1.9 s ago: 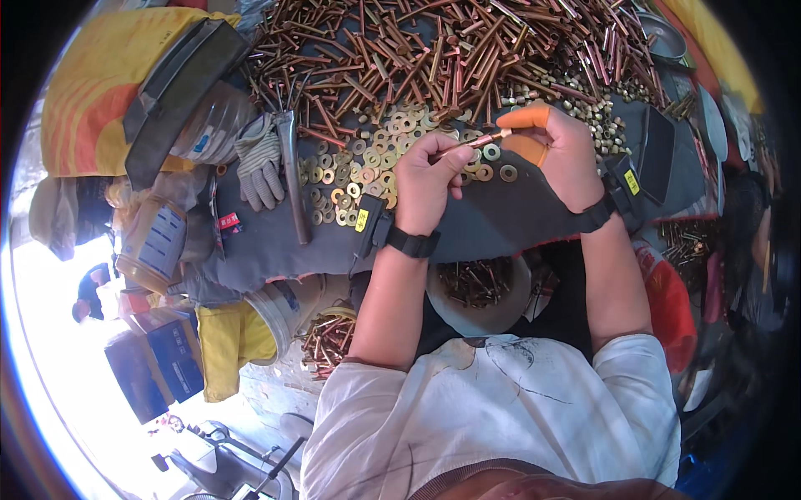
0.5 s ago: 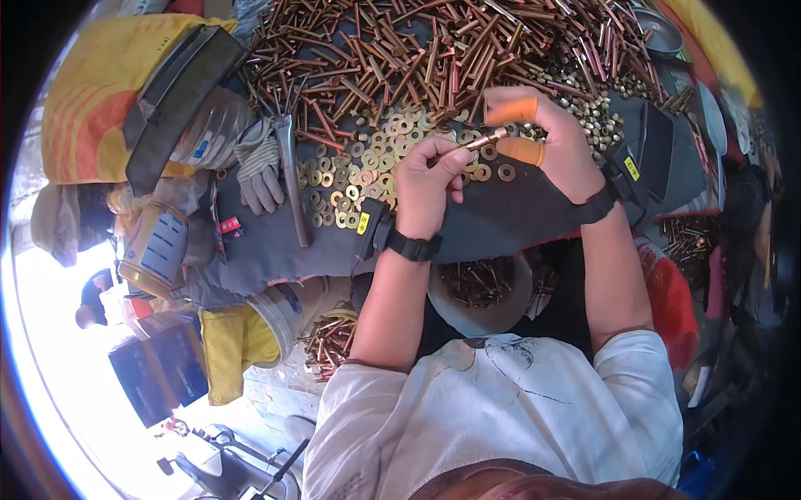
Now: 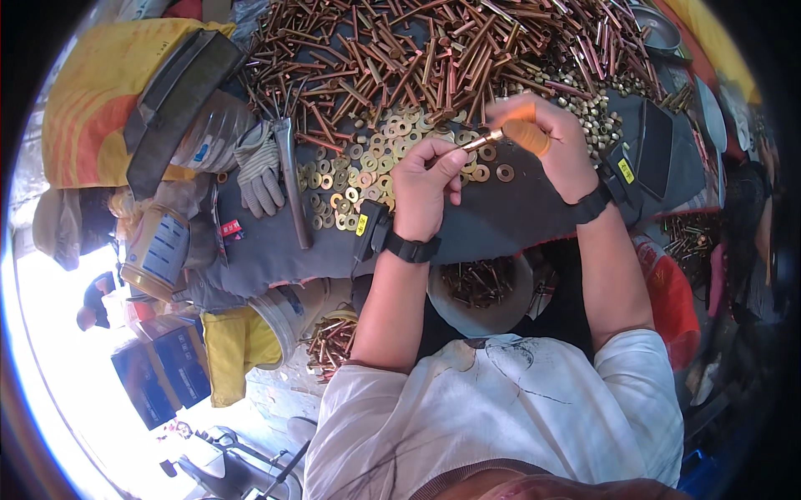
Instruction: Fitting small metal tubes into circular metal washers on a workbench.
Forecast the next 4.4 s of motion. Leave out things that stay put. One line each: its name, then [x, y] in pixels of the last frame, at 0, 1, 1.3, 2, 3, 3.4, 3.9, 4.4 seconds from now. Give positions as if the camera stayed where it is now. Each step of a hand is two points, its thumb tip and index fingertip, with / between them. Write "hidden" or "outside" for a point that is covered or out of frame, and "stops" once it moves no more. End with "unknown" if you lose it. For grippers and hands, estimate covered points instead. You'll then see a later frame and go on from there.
copper-colored bolt: hidden hidden [361, 100] [456, 129] [459, 127] [473, 145] [457, 132] [465, 136]
small metal tube: hidden hidden hidden hidden [508, 112] [488, 141] [469, 126] [475, 131]
brass washer: hidden hidden [495, 138] [486, 114] [441, 131] hidden hidden hidden
left hand: [459, 151]/[458, 153] [453, 120]/[441, 104] [393, 115]/[384, 106] [431, 128]/[443, 129] [439, 133]/[442, 132] [459, 143]/[465, 143] [435, 131]/[447, 133] [450, 137]/[453, 140]
right hand: [498, 140]/[494, 123] [492, 156]/[497, 144] [502, 144]/[507, 134] [498, 115]/[488, 100] [532, 116]/[530, 102] [511, 132]/[508, 115] [530, 125]/[542, 119] [503, 128]/[497, 109]

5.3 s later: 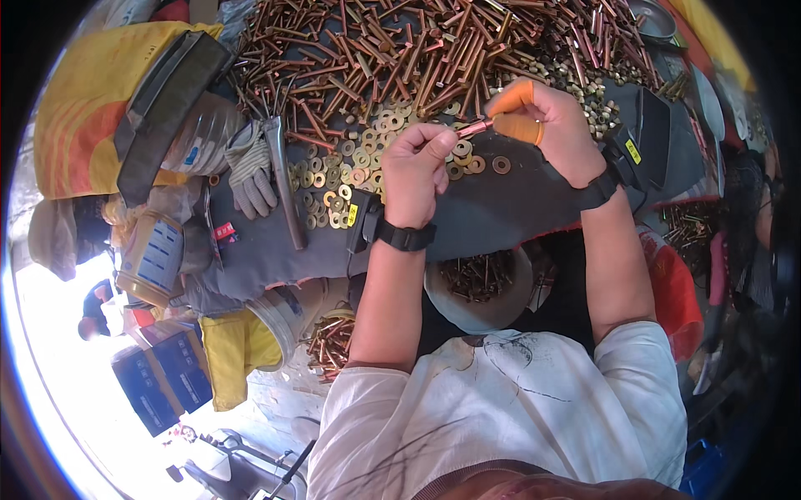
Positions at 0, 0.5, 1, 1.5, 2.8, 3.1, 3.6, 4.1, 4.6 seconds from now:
copper-colored bolt: hidden hidden hidden hidden hidden hidden [411, 116] [470, 136] [422, 112]
brass washer: hidden hidden hidden hidden hidden hidden [451, 112] [488, 117] [417, 125]
small brass nut: [491, 121] [496, 119] [472, 115] [471, 119] hidden hidden hidden hidden hidden
left hand: [448, 132]/[448, 134] [448, 132]/[449, 135] [426, 129]/[438, 140] [427, 137]/[438, 142] [307, 147]/[309, 113] [309, 147]/[312, 140] [399, 136]/[400, 122] [467, 153]/[466, 139] [416, 133]/[418, 132]
right hand: [495, 124]/[495, 109] [497, 119]/[493, 99] [570, 72]/[494, 86] [545, 72]/[466, 97] [507, 154]/[494, 142] [515, 150]/[500, 141] [479, 113]/[464, 93] [492, 117]/[477, 98] [503, 95]/[502, 85]

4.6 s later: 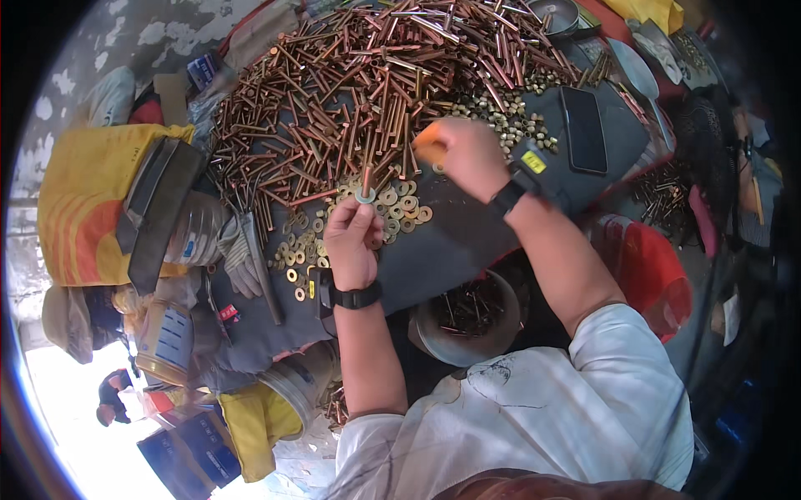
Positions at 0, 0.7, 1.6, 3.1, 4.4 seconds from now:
copper-colored bolt: [365, 184] [376, 176] [377, 185] [388, 191] [395, 200]
small metal tube: hidden [467, 65] [378, 184] [395, 185] [402, 195]
left hand: [365, 203]/[366, 201] [363, 198]/[370, 195] [354, 193]/[377, 185] [379, 201]/[379, 201] [391, 205]/[389, 206]
right hand: [428, 148]/[425, 140] [469, 85]/[470, 82] [445, 154]/[448, 145] [418, 174]/[412, 164] [415, 180]/[418, 172]

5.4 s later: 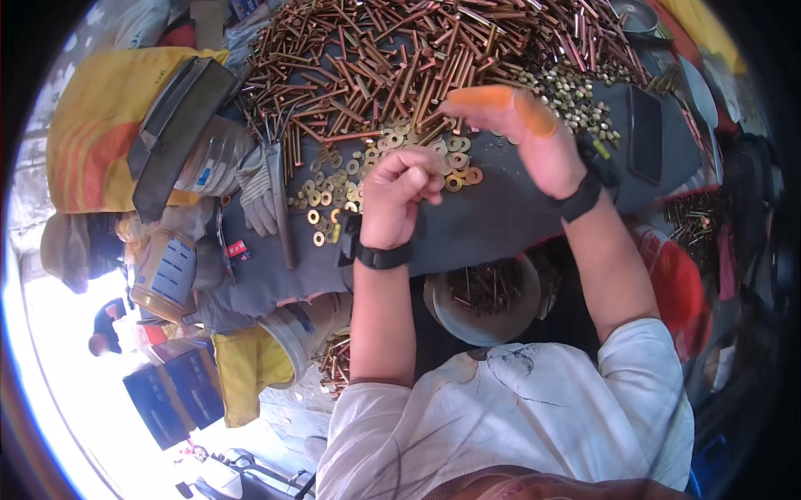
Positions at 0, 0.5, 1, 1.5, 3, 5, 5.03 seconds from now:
copper-colored bolt: hidden hidden [420, 136] [414, 138] [429, 132] [444, 132] [444, 133]
small metal tube: hidden hidden hidden hidden [550, 57] [493, 105] [493, 106]
brass washer: hidden hidden [448, 123] [436, 130] [418, 145] [426, 142] [426, 142]
left hand: [419, 171]/[432, 170] [430, 154]/[410, 128] [393, 143]/[388, 135] [395, 144]/[395, 141] [409, 144]/[416, 151] [419, 140]/[421, 143] [421, 140]/[423, 142]
right hand: [525, 84]/[472, 98] [504, 128]/[499, 115] [461, 133]/[456, 118] [452, 146]/[451, 132] [564, 73]/[570, 57] [522, 83]/[512, 78] [521, 84]/[511, 79]

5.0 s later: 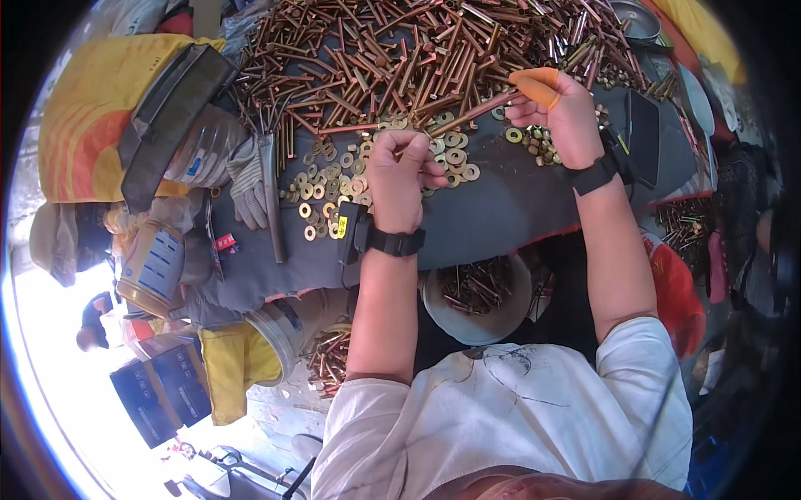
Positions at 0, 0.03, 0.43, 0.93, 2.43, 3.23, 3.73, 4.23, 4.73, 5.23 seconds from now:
copper-colored bolt: [444, 127] [445, 128] [445, 127] [443, 128] [454, 141] [453, 139] [454, 139] [415, 142] [484, 267] hidden
copper-colored bolt: [348, 129] [348, 129] [348, 129] [348, 129] [348, 129] [348, 129] [348, 129] [348, 129] [348, 129] [372, 117]
small metal tube: [494, 102] [494, 103] [451, 122] [447, 123] [459, 137] [459, 135] [457, 136] [420, 139] hidden hidden
small brass nut: hidden hidden hidden [488, 111] [481, 125] [478, 123] [471, 127] [430, 131] [474, 240] hidden
left hand: [418, 134]/[420, 137] [420, 134]/[422, 137] [439, 139]/[440, 138] [432, 139]/[434, 140] [447, 146]/[445, 145] [447, 144]/[445, 142] [446, 149]/[448, 143] [403, 152]/[408, 149] [348, 141]/[336, 120] [366, 138]/[368, 131]
right hand: [525, 81]/[514, 77] [524, 82]/[513, 77] [509, 101]/[508, 88] [495, 106]/[488, 99] [485, 131]/[480, 116] [480, 121]/[477, 105] [513, 95]/[433, 119] [526, 95]/[445, 122] [519, 135]/[519, 123] [483, 100]/[480, 95]

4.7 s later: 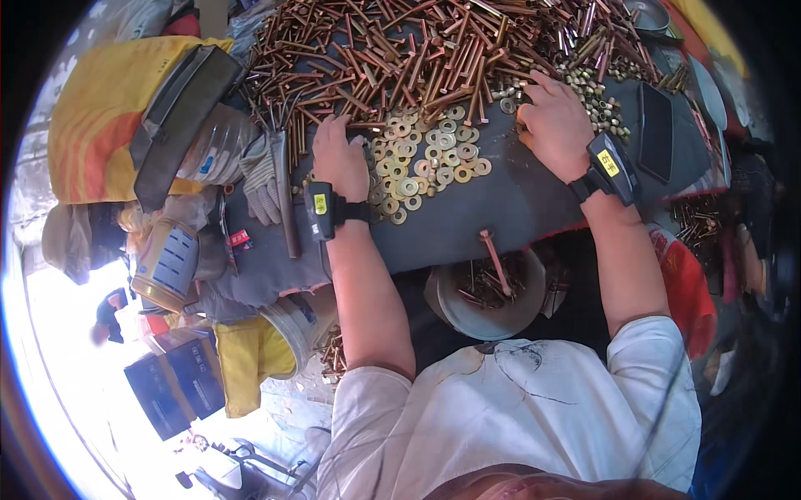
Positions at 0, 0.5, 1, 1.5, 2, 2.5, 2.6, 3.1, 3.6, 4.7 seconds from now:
copper-colored bolt: [360, 125] [378, 114] [431, 134] [409, 119] [422, 133] [442, 137] [447, 148] [442, 131] [461, 137] [465, 139]
small metal tube: hidden hidden hidden hidden [489, 76] [497, 90] [480, 111] [450, 121] [470, 129] [474, 134]
brass washer: hidden [478, 93] [453, 111] [416, 128] [423, 138] [443, 137] [442, 157] hidden hidden hidden
left hand: [358, 137]/[345, 117] [375, 135]/[376, 127] [426, 138]/[434, 139] [411, 139]/[415, 132] [417, 139]/[421, 142] [427, 136]/[438, 133] [428, 126]/[444, 114] [429, 134]/[443, 134] [449, 139]/[452, 144] [459, 143]/[456, 142]
right hand: [529, 128]/[529, 117] [491, 94]/[488, 89] [467, 122]/[464, 106] [529, 61]/[532, 57] [485, 72]/[484, 66] [495, 92]/[486, 83] [483, 106]/[478, 97] [530, 109]/[538, 99] [496, 116]/[490, 95] [497, 129]/[490, 116]

